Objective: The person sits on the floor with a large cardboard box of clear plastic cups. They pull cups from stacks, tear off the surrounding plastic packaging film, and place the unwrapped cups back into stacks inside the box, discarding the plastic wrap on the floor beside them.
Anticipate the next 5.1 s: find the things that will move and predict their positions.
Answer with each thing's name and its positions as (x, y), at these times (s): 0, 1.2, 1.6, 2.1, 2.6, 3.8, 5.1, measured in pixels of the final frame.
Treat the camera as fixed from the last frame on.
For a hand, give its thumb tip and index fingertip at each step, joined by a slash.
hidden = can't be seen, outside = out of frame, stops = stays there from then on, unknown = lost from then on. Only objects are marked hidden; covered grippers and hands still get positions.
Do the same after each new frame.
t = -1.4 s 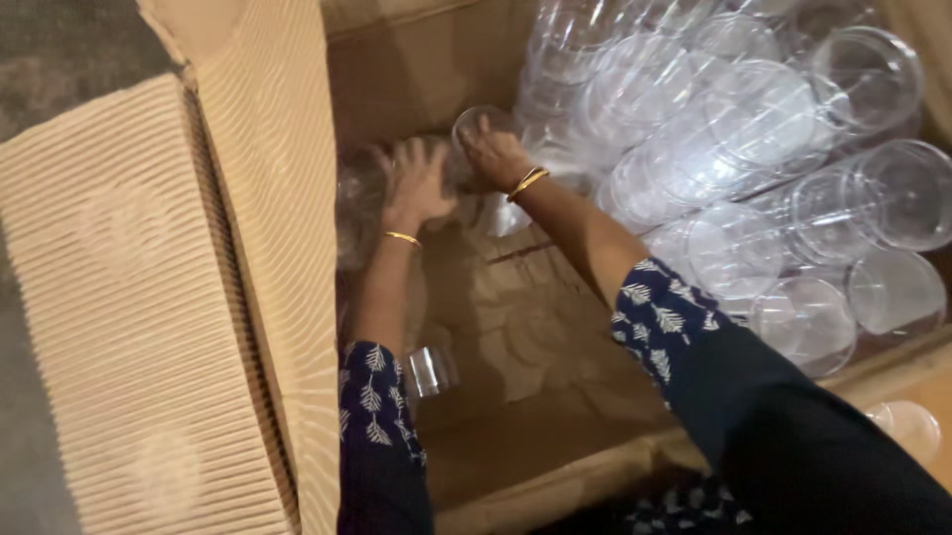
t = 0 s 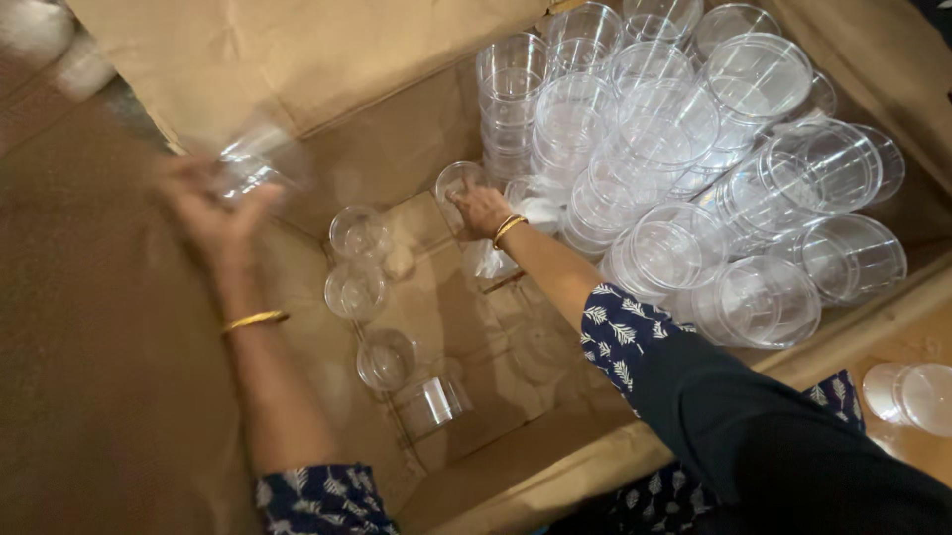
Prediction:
clear plastic cup: (256, 160) (362, 151) (554, 58) (582, 82) stops
clear plastic cup: (461, 189) (463, 206) (489, 331) outside (906, 231) (916, 229) (916, 229)
clear plastic cup: (359, 233) (359, 233) (359, 233) (359, 233) (359, 233) (359, 233) (390, 246)
clear plastic cup: (355, 290) (355, 290) (355, 290) (355, 290) (355, 290) (502, 235) (512, 223)
clear plastic cup: (387, 360) (387, 360) (387, 360) (387, 360) (424, 394) hidden hidden
bunch of thin plastic bags: (503, 250) (497, 261) (554, 264) outside (929, 334) (831, 464) (722, 397)
corrugated cardboard box flap: (104, 342) (204, 405) stops
left hand: (274, 180)/(190, 145) (384, 187)/(301, 127) (571, 110)/(547, 27) (438, 168)/(402, 125) (686, 384)/(690, 315) (504, 219)/(498, 174) (429, 270)/(407, 210)
right hand: (452, 239)/(434, 185) (454, 209)/(449, 194) (510, 370)/(494, 341) (948, 289)/outside (867, 295)/(951, 224) (854, 396)/(843, 399) (762, 367)/(729, 340)

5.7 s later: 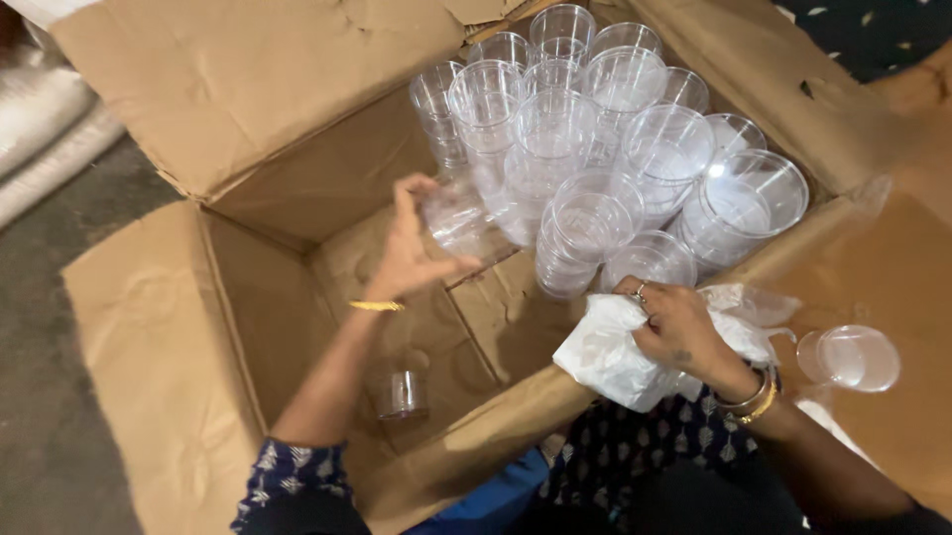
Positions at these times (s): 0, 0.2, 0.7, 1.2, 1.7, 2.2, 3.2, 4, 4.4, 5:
clear plastic cup: (466, 220) (577, 250) (695, 255) (679, 257) stops
clear plastic cup: (402, 392) (402, 392) (402, 392) (402, 392) (402, 392) (435, 404) hidden hidden hidden hidden
bunch of thin plastic bags: (617, 354) (620, 382) (680, 371) (698, 366) (659, 375) (638, 374) (677, 422) (672, 457) (678, 467) (690, 423)
left hand: (478, 264)/(431, 183) (573, 307)/(534, 205) (643, 308)/(627, 217) (614, 289)/(614, 231) (501, 339)/(497, 293) (466, 395)/(478, 354) (697, 394)/(680, 336) (653, 399)/(638, 385) (670, 410)/(657, 405) (610, 446)/(601, 458)
right hand: (635, 320)/(616, 300) (642, 344)/(620, 324) (707, 337)/(699, 317) (727, 339)/(706, 309) (687, 351)/(656, 312) (672, 347)/(649, 315) (658, 378)/(678, 352) (660, 384)/(674, 367) (663, 377)/(674, 387) (722, 366)/(713, 352)

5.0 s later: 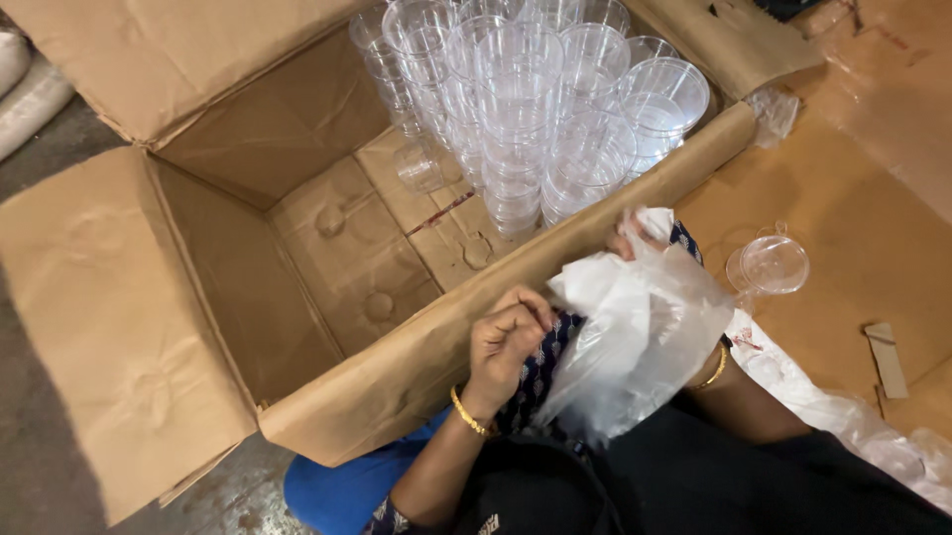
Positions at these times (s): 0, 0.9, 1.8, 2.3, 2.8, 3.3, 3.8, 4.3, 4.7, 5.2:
bunch of thin plastic bags: (610, 312) (618, 300) (626, 250) (649, 233) (717, 237) (771, 228) (712, 287) (644, 328) (639, 318) (629, 317)
thin clear plastic bag: (640, 349) (615, 318) (592, 217) (587, 179) (609, 202) (675, 323) outside stops
clear plastic cup: hidden hidden hidden (562, 188) (581, 204) (658, 349) outside stops
left hand: (535, 330)/(532, 347) (601, 288)/(598, 276) (543, 177)/(532, 164) (553, 170)/(536, 155) (554, 195)/(568, 165) (656, 324)/(675, 295) (621, 278)/(621, 246) (625, 284)/(616, 269) (628, 280)/(616, 272) (581, 247)/(592, 261)
right hand: (635, 258)/(628, 249) (569, 279)/(583, 240) (650, 173)/(657, 175) (623, 179)/(627, 157) (691, 214)/(698, 179) (757, 260)/(745, 238) (741, 253)/(756, 220) (648, 274)/(666, 262) (631, 277)/(652, 269) (651, 250)/(637, 260)

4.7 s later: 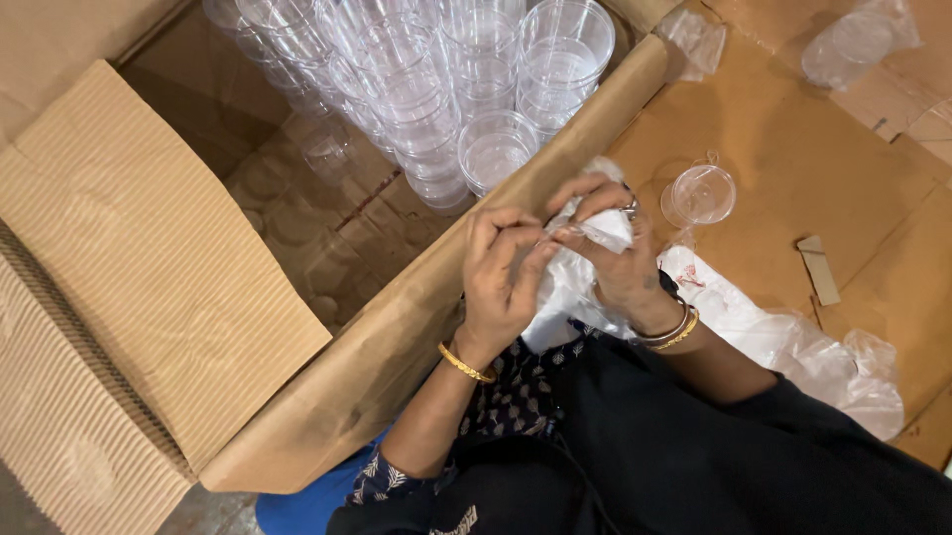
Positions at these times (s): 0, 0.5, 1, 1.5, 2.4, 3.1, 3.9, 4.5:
bunch of thin plastic bags: (573, 282) (564, 283) (624, 284) (586, 110) (726, 177) (707, 211) (719, 161) (601, 260)
thin clear plastic bag: hidden (536, 273) (555, 263) (535, 86) (607, 211) (592, 214) (660, 247) (780, 80)
clear plastic cup: hidden hidden hidden (548, 57) (606, 186) (583, 190) (650, 274) (767, 87)
left hand: (554, 245)/(540, 239) (500, 218)/(516, 231) (487, 206)/(483, 206) (479, 61)/(472, 57) (551, 129)/(595, 120) (531, 144)/(568, 133) (642, 287)/(650, 249) (603, 231)/(589, 192)
right hand: (559, 241)/(578, 228) (575, 208)/(565, 220) (595, 214)/(620, 228) (597, 58)/(597, 43) (754, 164)/(715, 115) (664, 222)/(676, 191) (710, 172)/(712, 172) (623, 232)/(633, 189)

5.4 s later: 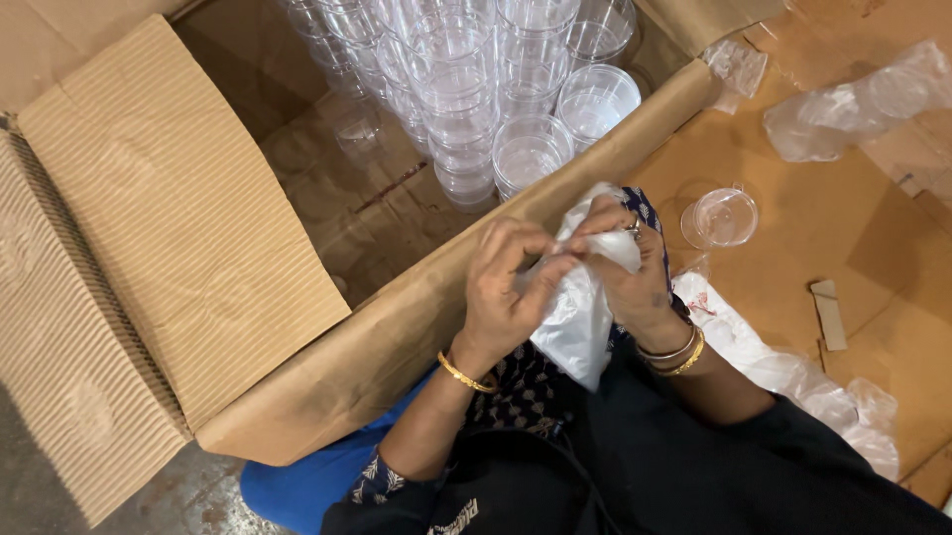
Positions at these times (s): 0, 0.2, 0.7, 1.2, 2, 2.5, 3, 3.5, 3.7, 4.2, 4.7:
bunch of thin plastic bags: (577, 305) (571, 303) (554, 296) (592, 277) (598, 143) (648, 159) (922, 187) (702, 195) (680, 194) (608, 236) (602, 263)
thin clear plastic bag: hidden hidden hidden (515, 266) (483, 78) (568, 338) (791, 137) (873, 113) stops
clear plastic cup: (454, 62) (454, 62) (454, 62) (454, 62) (480, 56) (566, 362) (769, 150) (872, 120) stops
corrugated cardboard box flap: (178, 215) (178, 215) (178, 215) (178, 215) (178, 215) (178, 215) (178, 215) (178, 215) (178, 215) (160, 222) (41, 283)
left hand: (566, 258)/(550, 252) (553, 252)/(543, 248) (549, 264)/(538, 267) (462, 243)/(455, 232) (435, 65)/(414, 43) (560, 343)/(611, 311) (381, 207)/(361, 178) (431, 303)/(407, 240) (425, 277)/(395, 256) (252, 366)/(192, 308) (21, 432)/outside
right hand: (565, 251)/(581, 246) (566, 251)/(589, 235) (563, 220)/(560, 236) (582, 215)/(612, 221) (533, 39)/(533, 36) (545, 196)/(536, 192) (867, 111)/(887, 102) (720, 133)/(744, 101) (710, 163)/(746, 112) (628, 172)/(634, 155) (615, 196)/(627, 177)

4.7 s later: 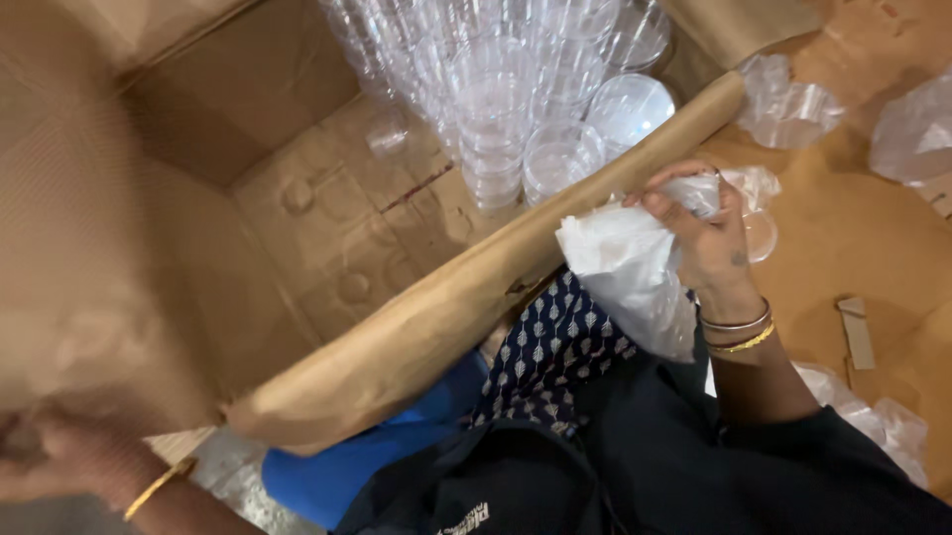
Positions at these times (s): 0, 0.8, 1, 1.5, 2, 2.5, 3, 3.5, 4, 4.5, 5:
bunch of thin plastic bags: (632, 267) (580, 283) (570, 278) (567, 284) (578, 287) (594, 268) (597, 266) (798, 152) (585, 209) (627, 195) (609, 125)
thin clear plastic bag: hidden hidden hidden (545, 257) (550, 274) (536, 264) (528, 258) (357, 193) (506, 213) (523, 177) (506, 103)
corrugated cardboard box flap: (82, 267) (224, 211) stops
left hand: (56, 411)/(24, 407) (582, 261)/(568, 236) (558, 259)/(552, 253) (552, 262)/(548, 243) (515, 261)/(520, 275) (452, 215)/(460, 225) (457, 221)/(460, 219) (328, 163)/(307, 146) (443, 152)/(439, 139) (439, 150)/(435, 133) (450, 83)/(429, 69)
right hand: (647, 202)/(660, 183) (575, 236)/(580, 242) (563, 239)/(568, 249) (571, 221)/(564, 232) (580, 204)/(567, 221) (602, 194)/(584, 198) (594, 203)/(593, 193) (840, 80)/(872, 45) (530, 203)/(519, 188) (603, 139)/(611, 144) (556, 74)/(565, 56)

